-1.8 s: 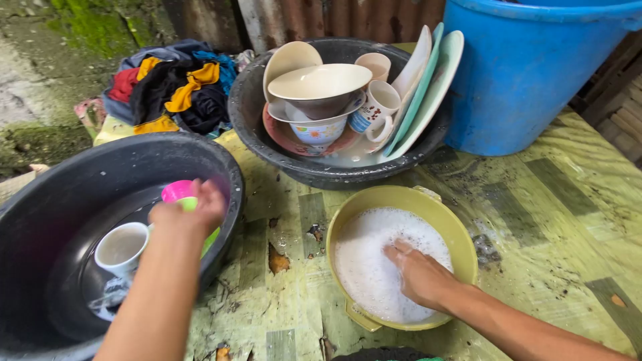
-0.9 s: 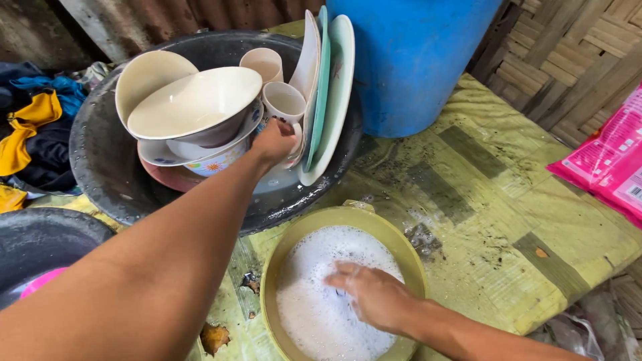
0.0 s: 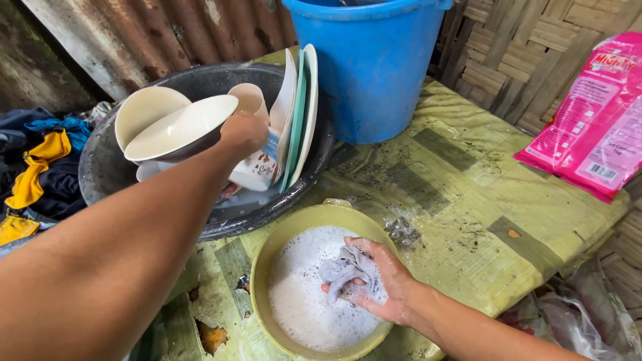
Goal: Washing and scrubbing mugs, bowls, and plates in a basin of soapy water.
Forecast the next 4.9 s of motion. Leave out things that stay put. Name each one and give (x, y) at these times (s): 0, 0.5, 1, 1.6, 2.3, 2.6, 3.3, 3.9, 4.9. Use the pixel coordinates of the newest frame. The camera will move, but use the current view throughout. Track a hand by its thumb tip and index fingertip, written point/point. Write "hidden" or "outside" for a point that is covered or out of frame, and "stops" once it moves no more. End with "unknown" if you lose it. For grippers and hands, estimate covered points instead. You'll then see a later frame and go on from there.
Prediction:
white and blue coffee-print mug: (258, 162) (212, 218) (209, 282) outside outside outside hidden hidden outside
soapy grey dishcloth: (351, 274) (345, 286) (342, 252) (327, 197) (307, 236) (294, 261) hidden hidden hidden
left hand: (262, 127)/(255, 135) (270, 152)/(259, 150) (209, 156)/(207, 171) (253, 204)/(261, 217) (237, 265)/(279, 266) (233, 288)/(281, 280) (249, 265)/(274, 240) (237, 273)/(291, 279) (242, 270)/(298, 265)
right hand: (350, 238)/(351, 256) (333, 264)/(329, 272) (332, 230)/(313, 217) (286, 148)/(294, 186) (267, 234)/(283, 247) (259, 191)/(267, 211) (280, 273)/(272, 267) (284, 355)/(282, 321) (318, 318)/(307, 316)

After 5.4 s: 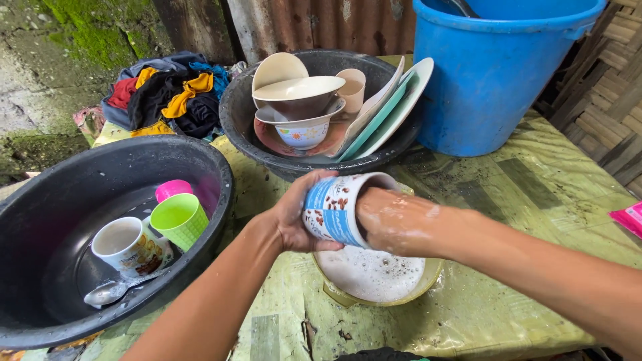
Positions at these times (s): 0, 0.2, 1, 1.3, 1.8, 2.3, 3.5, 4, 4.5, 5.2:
white and blue coffee-print mug: (344, 209) (344, 207) (355, 205) (359, 201) (344, 194) (336, 202) (340, 207) (353, 216) (345, 202) (345, 202)
left hand: (331, 172)/(352, 199) (332, 169)/(354, 201) (336, 164)/(349, 180) (341, 164)/(349, 165) (328, 153)/(352, 176) (325, 161)/(357, 204) (322, 171)/(341, 184) (321, 171)/(342, 178) (320, 187)/(355, 195) (316, 184)/(350, 184)
right hand: (372, 238)/(362, 232) (353, 224)/(347, 222) (357, 169)/(348, 177) (384, 159)/(352, 166) (332, 189)/(327, 183) (341, 245)/(317, 220) (333, 238)/(326, 212) (374, 181)/(343, 181) (362, 172)/(351, 182) (384, 275)/(378, 260)

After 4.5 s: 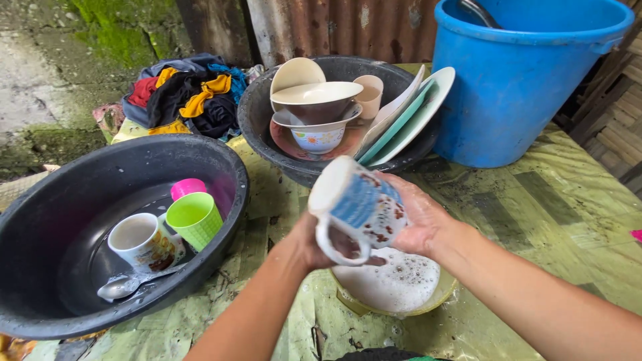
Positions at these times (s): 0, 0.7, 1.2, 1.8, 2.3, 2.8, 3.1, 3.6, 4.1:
white and blue coffee-print mug: (360, 205) (360, 204) (370, 216) (383, 229) (376, 224) (395, 211) (381, 167) (386, 202) (346, 184)
soapy grey dishcloth: hidden hidden (379, 189) (370, 183) (364, 180) (387, 170) (399, 199) (367, 132) hidden
left hand: (336, 189)/(371, 199) (333, 186)/(366, 187) (348, 188)/(382, 185) (365, 190)/(387, 186) (358, 191)/(383, 189) (384, 185)/(396, 189) (364, 148)/(370, 145) (363, 177)/(382, 167) (354, 178)/(383, 176)
right hand: (378, 175)/(367, 185) (394, 280)/(388, 265) (353, 187)/(360, 188) (352, 166)/(363, 177) (353, 161)/(362, 165) (379, 162)/(364, 174) (395, 162)/(371, 156) (360, 104)/(358, 117) (363, 177)/(366, 154)

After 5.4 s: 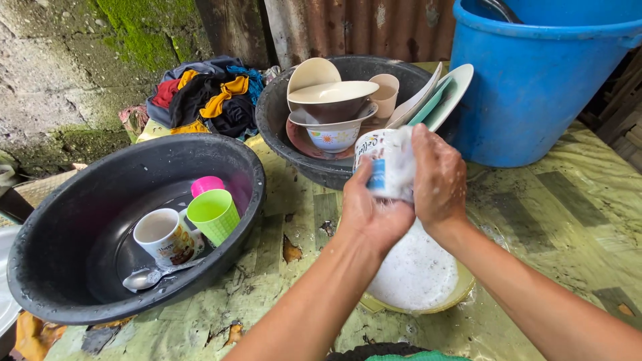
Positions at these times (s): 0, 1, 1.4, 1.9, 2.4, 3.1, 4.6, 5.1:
white and blue coffee-print mug: (381, 163) (406, 183) (406, 208) (412, 228) (402, 205) (391, 206) (397, 203) (396, 215)
soapy grey dishcloth: (400, 162) (438, 143) (417, 143) (428, 160) (438, 176) (429, 169) hidden (451, 192)
left hand: (357, 162)/(389, 147) (378, 173)/(401, 162) (374, 171)/(398, 172) (395, 188)/(409, 197) (395, 170)/(398, 188) (361, 207)/(396, 199) (366, 169)/(374, 169) (361, 177)/(403, 206)
right hand: (417, 133)/(414, 148) (425, 140)/(432, 139) (408, 142)/(395, 145) (409, 174)/(389, 186) (436, 167)/(422, 160) (433, 135)/(422, 160) (406, 159)/(384, 168) (397, 150)/(382, 161)

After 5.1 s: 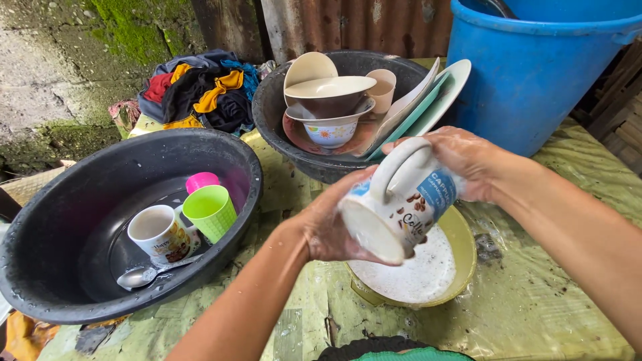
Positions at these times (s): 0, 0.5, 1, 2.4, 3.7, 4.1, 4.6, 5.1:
white and blue coffee-print mug: (399, 205) (392, 212) (398, 205) (157, 231) hidden hidden hidden hidden
soapy grey dishcloth: (453, 182) (436, 174) hidden (385, 212) hidden hidden hidden hidden
beige ribbed plastic cup: (380, 90) (380, 90) (380, 90) (380, 90) (376, 79) (380, 88) (394, 50) (362, 39)
left hand: (366, 166)/(405, 196) (366, 184)/(401, 215) (365, 185)/(389, 195) (179, 264)/(165, 264) (375, 85)/(373, 85) (377, 72)/(373, 58) (374, 40)/(382, 50) (356, 26)/(385, 40)
right hand: (400, 140)/(385, 152) (414, 134)/(409, 152) (425, 195)/(412, 194) (392, 223)/(375, 203) (378, 253)/(376, 233) (382, 249)/(379, 229) (399, 251)/(381, 227) (410, 223)/(397, 221)

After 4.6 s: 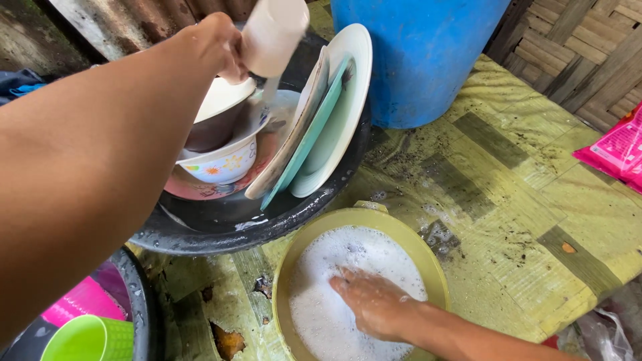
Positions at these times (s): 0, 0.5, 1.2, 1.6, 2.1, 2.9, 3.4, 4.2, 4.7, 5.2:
soapy grey dishcloth: hidden hidden (317, 330) (301, 330) (351, 313) (353, 248) (393, 235) (344, 231) (368, 230) (370, 236)
beige ribbed plastic cup: (273, 35) (214, 46) (324, 308) (357, 337) (343, 319) (351, 308) (388, 326) (359, 320) (362, 325) (364, 319)
left hand: (240, 28)/(257, 38) (196, 25)/(252, 37) (292, 257)/(349, 266) (305, 261)/(352, 275) (295, 261)/(357, 273) (301, 274)/(354, 256) (374, 297)/(412, 297) (302, 285)/(340, 261) (302, 289)/(390, 292) (354, 281)/(354, 253)
right hand: (365, 308)/(335, 277) (369, 280)/(352, 272) outside/(293, 335) (293, 344)/(318, 317) (330, 335)/(327, 300) (319, 260)/(302, 231) (353, 217)/(359, 228) (326, 235)/(310, 215) (335, 226)/(344, 231) (348, 200)/(345, 204)

